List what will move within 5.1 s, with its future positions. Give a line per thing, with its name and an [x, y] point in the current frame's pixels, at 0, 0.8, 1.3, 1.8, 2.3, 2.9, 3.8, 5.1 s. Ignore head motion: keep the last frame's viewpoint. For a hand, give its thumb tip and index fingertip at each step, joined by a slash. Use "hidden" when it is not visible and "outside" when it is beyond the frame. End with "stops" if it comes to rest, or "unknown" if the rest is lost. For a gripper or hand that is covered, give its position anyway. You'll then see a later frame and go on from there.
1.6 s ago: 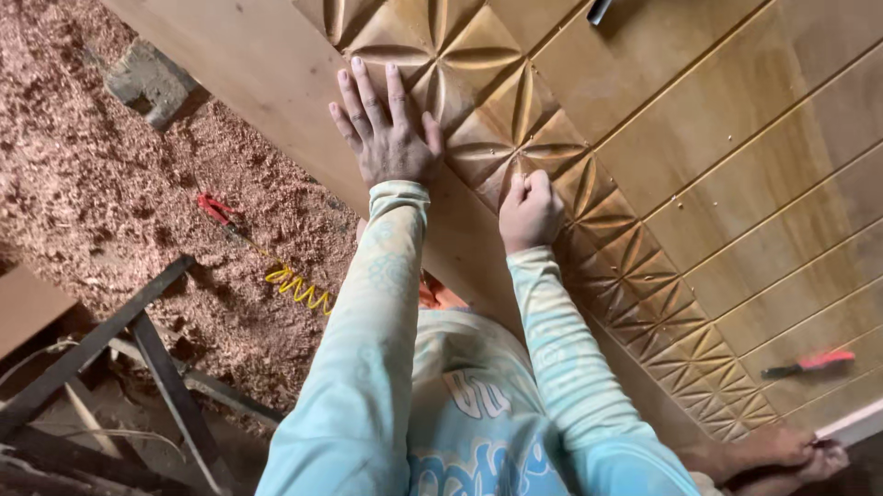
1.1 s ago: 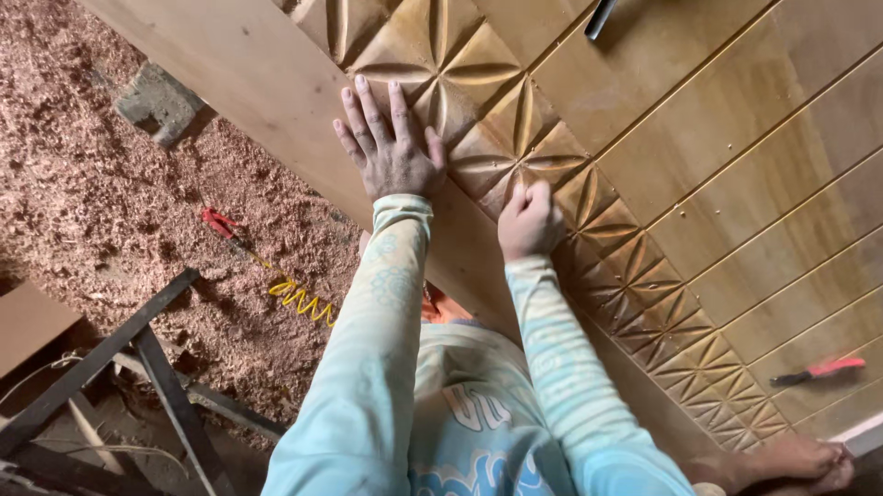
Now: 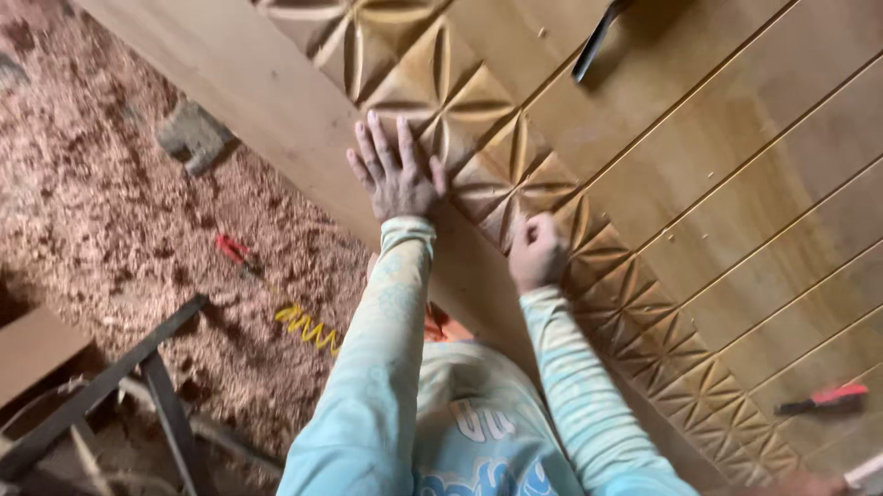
small folded piece of reddish sandpaper: [524, 220] [513, 193] [506, 179] [521, 168] [526, 184] [533, 202] [539, 195] [534, 191]
left hand: [434, 162]/[402, 122] [383, 288]/[360, 267] [424, 309]/[409, 294] [512, 178]/[490, 163] [504, 185]/[501, 145] [492, 192]/[496, 148] [488, 372]/[485, 363] [484, 227]/[496, 191]
right hand: [523, 216]/[530, 232] [502, 192]/[517, 200] [495, 177]/[512, 184] [519, 163]/[531, 170] [540, 190]/[540, 194] [531, 208]/[535, 217] [535, 208]/[544, 220] [527, 203]/[529, 213]

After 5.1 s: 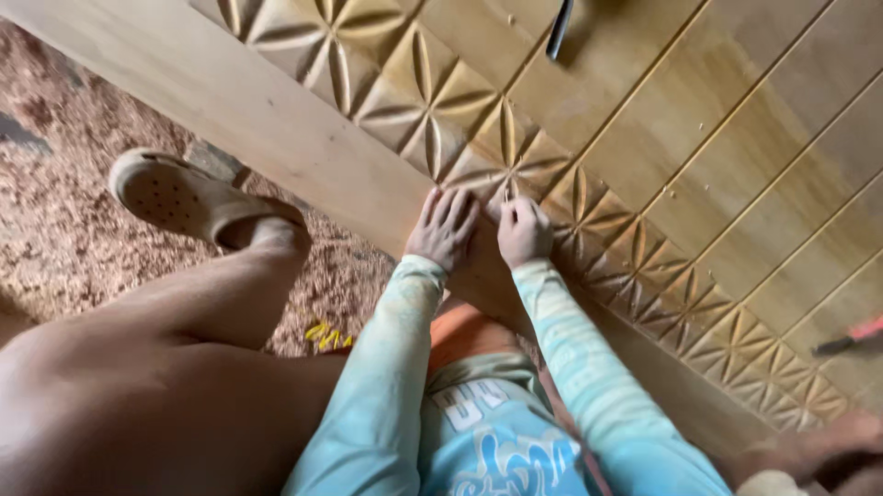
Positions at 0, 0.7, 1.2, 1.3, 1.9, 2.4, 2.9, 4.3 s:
small folded piece of reddish sandpaper: [508, 196] [504, 217] [493, 196] [495, 196] [504, 194] [512, 193] [519, 230] [509, 201]
left hand: [470, 236]/[474, 202] [473, 217]/[475, 181] [472, 221]/[474, 183] [472, 218]/[475, 180] [471, 230]/[477, 191] stops
right hand: [504, 208]/[508, 217] [505, 213]/[505, 211] [495, 199]/[498, 203] [500, 215]/[499, 209] [509, 217]/[515, 230] [509, 202]/[517, 217] [513, 218]/[521, 233] [506, 205]/[517, 224]

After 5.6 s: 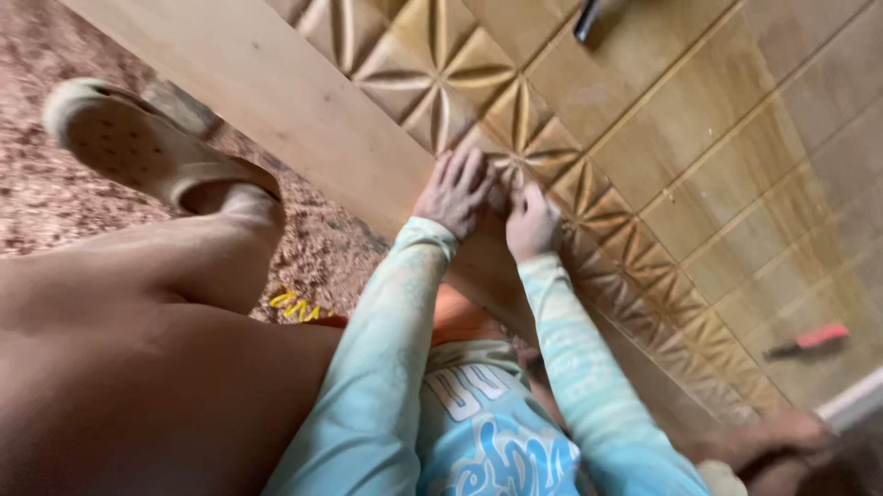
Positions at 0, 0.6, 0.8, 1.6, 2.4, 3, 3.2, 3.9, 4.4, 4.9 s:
small folded piece of reddish sandpaper: hidden [507, 179] [514, 176] hidden hidden [505, 211] hidden hidden hidden [507, 205]
left hand: [478, 210]/[491, 166] [480, 213]/[486, 176] [480, 218]/[485, 181] [476, 211]/[485, 173] [476, 204]/[482, 162] [473, 216]/[481, 181] [468, 224]/[480, 185] [456, 203]/[461, 165] [459, 228]/[470, 187] [469, 223]/[474, 187]
right hand: [517, 192]/[525, 202] [511, 196]/[516, 200] [510, 178]/[517, 186] [507, 184]/[512, 187] [509, 180]/[510, 184] [507, 204]/[511, 212] [512, 196]/[515, 204] [496, 169]/[505, 182] [509, 219]/[508, 213] [505, 201]/[511, 215]

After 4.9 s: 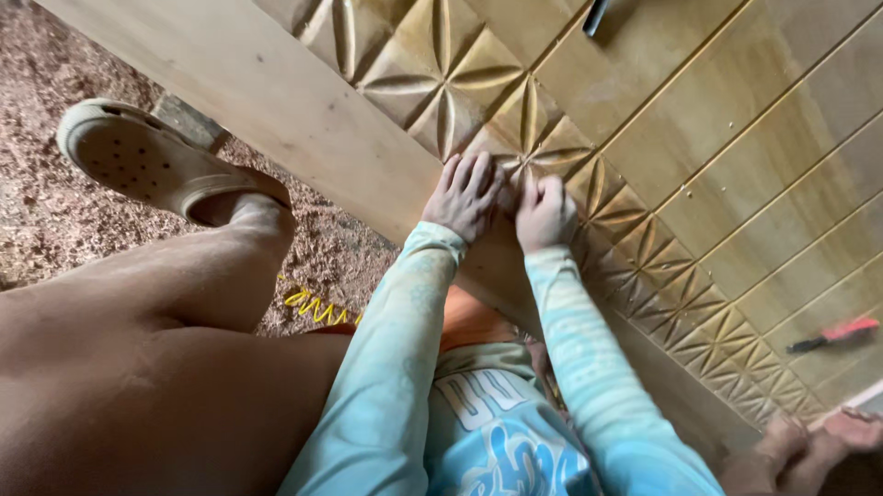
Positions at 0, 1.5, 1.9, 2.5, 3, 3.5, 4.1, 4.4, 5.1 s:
small folded piece of reddish sandpaper: [533, 183] [532, 199] [531, 169] hidden hidden [523, 148] [522, 172] [521, 188] [518, 166]
right hand: [530, 180]/[537, 194] [526, 183]/[535, 196] [528, 173]/[537, 187] [520, 165]/[525, 169] [511, 160]/[519, 156] [524, 153]/[531, 162] [525, 168]/[528, 174] [529, 184]/[534, 195] [523, 171]/[526, 180]

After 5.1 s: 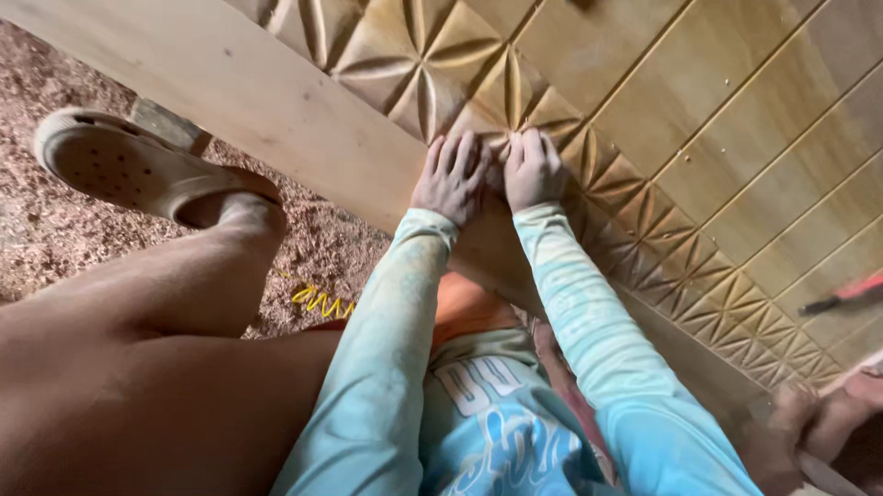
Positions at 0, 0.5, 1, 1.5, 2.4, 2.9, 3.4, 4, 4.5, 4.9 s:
small folded piece of reddish sandpaper: [512, 139] [513, 139] [515, 139] [539, 181] [577, 247] [593, 227] [589, 242] [548, 208] [503, 162] [499, 166]
left hand: [482, 192]/[487, 150] [481, 182]/[488, 139] [481, 183]/[487, 142] [482, 178]/[487, 135] [467, 147]/[462, 102] [478, 194]/[481, 148] [508, 192]/[512, 148] [409, 112]/[377, 58] [324, 59]/[255, 13] [328, 55]/[263, 10]
right hand: [517, 144]/[521, 154] [520, 156]/[526, 167] [519, 143]/[523, 152] [510, 139]/[514, 147] [585, 225]/[587, 242] [589, 222]/[589, 229] [596, 233]/[599, 237] [543, 195]/[549, 194] [487, 149]/[502, 156] [488, 165]/[502, 160]

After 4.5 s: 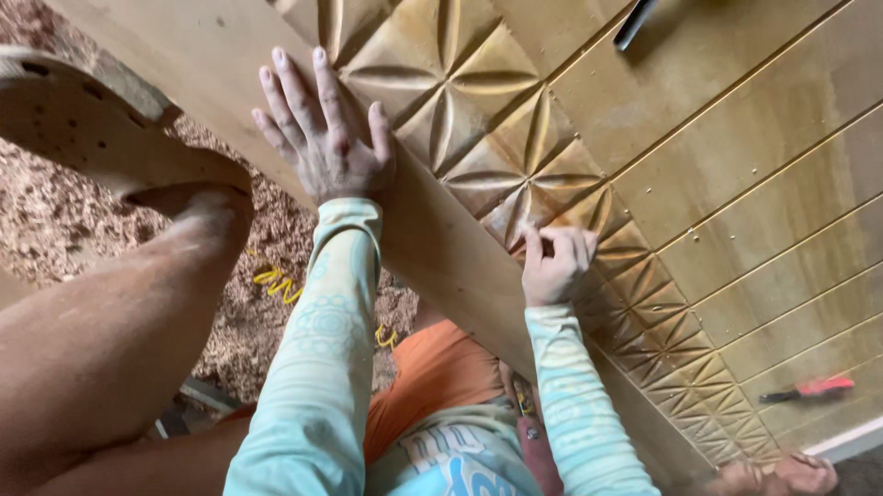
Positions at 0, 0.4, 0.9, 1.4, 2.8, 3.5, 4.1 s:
small folded piece of reddish sandpaper: [541, 242] [534, 244] [537, 245] [524, 234] [528, 257] [531, 256] [514, 240]
left hand: [377, 108]/[314, 51] [382, 104]/[322, 48] [379, 110]/[323, 52] [382, 113]/[325, 53] [382, 148]/[328, 105] [383, 145]/[333, 97] [370, 123]/[309, 75]
right hand: [526, 225]/[541, 236] [523, 239]/[539, 238] [534, 251]/[544, 248] [529, 235]/[536, 234] [530, 247]/[541, 265] [527, 265]/[537, 250] [525, 261]/[526, 240]

